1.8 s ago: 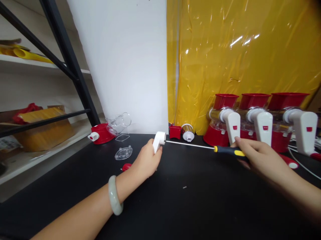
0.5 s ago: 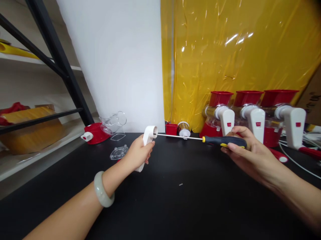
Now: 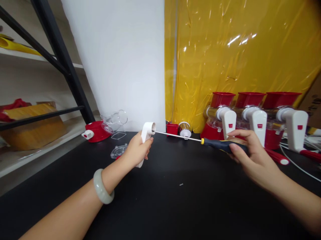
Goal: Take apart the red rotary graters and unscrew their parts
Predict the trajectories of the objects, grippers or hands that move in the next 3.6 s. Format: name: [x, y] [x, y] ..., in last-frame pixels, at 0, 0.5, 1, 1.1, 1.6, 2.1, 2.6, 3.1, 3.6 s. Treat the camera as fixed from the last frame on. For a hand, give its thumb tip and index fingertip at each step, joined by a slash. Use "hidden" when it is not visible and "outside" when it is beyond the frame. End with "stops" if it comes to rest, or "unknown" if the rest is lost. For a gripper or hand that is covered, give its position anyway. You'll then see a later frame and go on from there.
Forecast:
white crank arm with red grip: [145, 135] [151, 139] [150, 139] [150, 140] [152, 141] [151, 140] [153, 142] [152, 141] [150, 140]
left hand: [153, 140]/[150, 140] [156, 144]/[154, 143] [158, 145]/[154, 144] [158, 146]/[154, 144] [159, 147]/[154, 146] [158, 147]/[154, 146] [158, 149]/[156, 148] [158, 148]/[155, 147] [157, 143]/[154, 145]
right hand: [227, 144]/[226, 137] [246, 132]/[229, 135] [233, 143]/[235, 128] [243, 137]/[232, 132] [232, 144]/[239, 128] [230, 142]/[234, 129] [241, 134]/[231, 135] [244, 139]/[232, 132] [231, 149]/[239, 127]

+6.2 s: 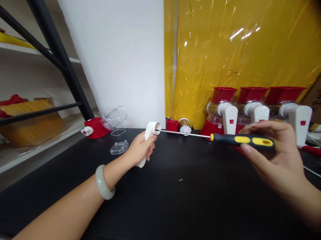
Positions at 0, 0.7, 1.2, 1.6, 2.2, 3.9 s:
right hand: [239, 144]/[254, 128] [251, 146]/[241, 134] [254, 144]/[251, 132] [247, 145]/[245, 131] [246, 133]/[239, 131] [239, 136]/[237, 127]

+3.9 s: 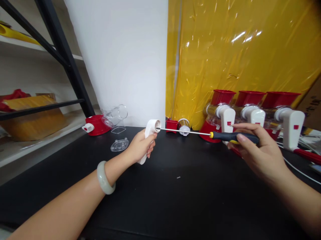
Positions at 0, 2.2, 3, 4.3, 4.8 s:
black and yellow screwdriver: [213, 135] [223, 137] [202, 146] [209, 169] [209, 169]
white crank arm with red grip: [149, 131] [161, 141] [175, 162] [160, 138] [165, 142]
left hand: [158, 135]/[154, 137] [168, 154]/[165, 148] [177, 172]/[177, 165] [158, 151]/[163, 136] [161, 158]/[164, 135]
right hand: [235, 137]/[234, 129] [244, 128]/[245, 131] [218, 140]/[218, 140] [166, 136]/[166, 147] [172, 141]/[170, 151]

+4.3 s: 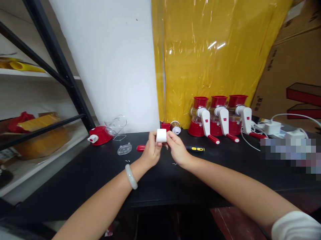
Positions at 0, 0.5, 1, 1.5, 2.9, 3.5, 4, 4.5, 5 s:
white crank arm with red grip: [160, 136] [164, 138] [165, 140] [161, 136] [155, 153] [156, 155] [163, 143] stops
white crank cover plate: hidden hidden hidden [170, 142] [163, 157] stops
left hand: [161, 143]/[162, 135] [163, 148]/[163, 134] [163, 150]/[164, 136] [156, 142]/[158, 132] [166, 137]/[165, 147] [168, 139]/[166, 147] [167, 151]/[166, 148] stops
right hand: [165, 134]/[165, 141] [168, 137]/[168, 144] [170, 139]/[168, 148] [176, 136]/[173, 144] [163, 149]/[160, 147] [163, 148]/[163, 148] [168, 143]/[168, 143] stops

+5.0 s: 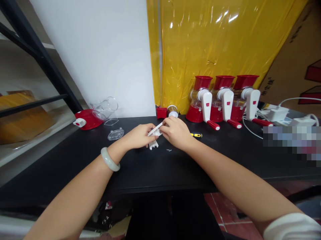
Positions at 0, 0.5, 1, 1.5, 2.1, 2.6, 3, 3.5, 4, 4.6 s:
white crank arm with red grip: [156, 130] [156, 129] [157, 131] [161, 133] [162, 139] [163, 139] [167, 137] [165, 130] [149, 116] [151, 119]
white crank cover plate: [153, 144] [153, 144] [153, 144] [153, 144] [153, 144] [153, 144] [153, 144] [153, 144] [153, 144] [148, 140]
small red locking clip: hidden [160, 127] [162, 128] [167, 129] [169, 138] [170, 138] [171, 135] [169, 140] [167, 143] hidden
left hand: [159, 138]/[157, 135] [157, 136]/[155, 135] [156, 138]/[156, 135] [159, 142]/[161, 137] [160, 147]/[167, 129] [160, 148]/[169, 128] [162, 148]/[169, 126] [162, 142]/[166, 125] [151, 123]/[147, 120] [150, 124]/[147, 123]
right hand: [160, 130]/[161, 131] [165, 136]/[164, 137] [168, 137]/[166, 135] [166, 134]/[164, 128] [167, 143]/[165, 138] [168, 145]/[164, 140] [171, 115]/[167, 134] [166, 131]/[165, 130] [166, 140]/[165, 142] [153, 151]/[152, 148]

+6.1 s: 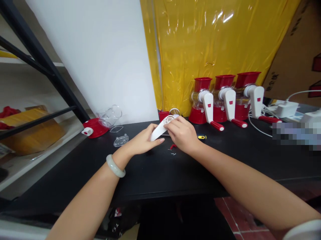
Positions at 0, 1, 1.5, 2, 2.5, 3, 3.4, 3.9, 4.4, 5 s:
white crank arm with red grip: [160, 129] [106, 129] [105, 144] [105, 144] [105, 144] [95, 152] stops
white crank cover plate: [159, 131] [106, 130] [106, 144] [106, 144] [106, 145] [104, 147] [102, 149] [99, 151] [99, 151] hidden
left hand: [164, 139]/[162, 130] [109, 136]/[101, 134] [106, 149]/[102, 147] [109, 150]/[103, 146] [111, 150]/[103, 148] [127, 143]/[128, 140] unknown
right hand: [168, 128]/[164, 130] [168, 128]/[167, 130] [168, 130]/[168, 133] [167, 131]/[167, 134] [167, 132]/[167, 134] [167, 132]/[166, 134] [167, 131]/[166, 134] [171, 125]/[170, 127] [197, 90]/[202, 78] [199, 88]/[196, 77]

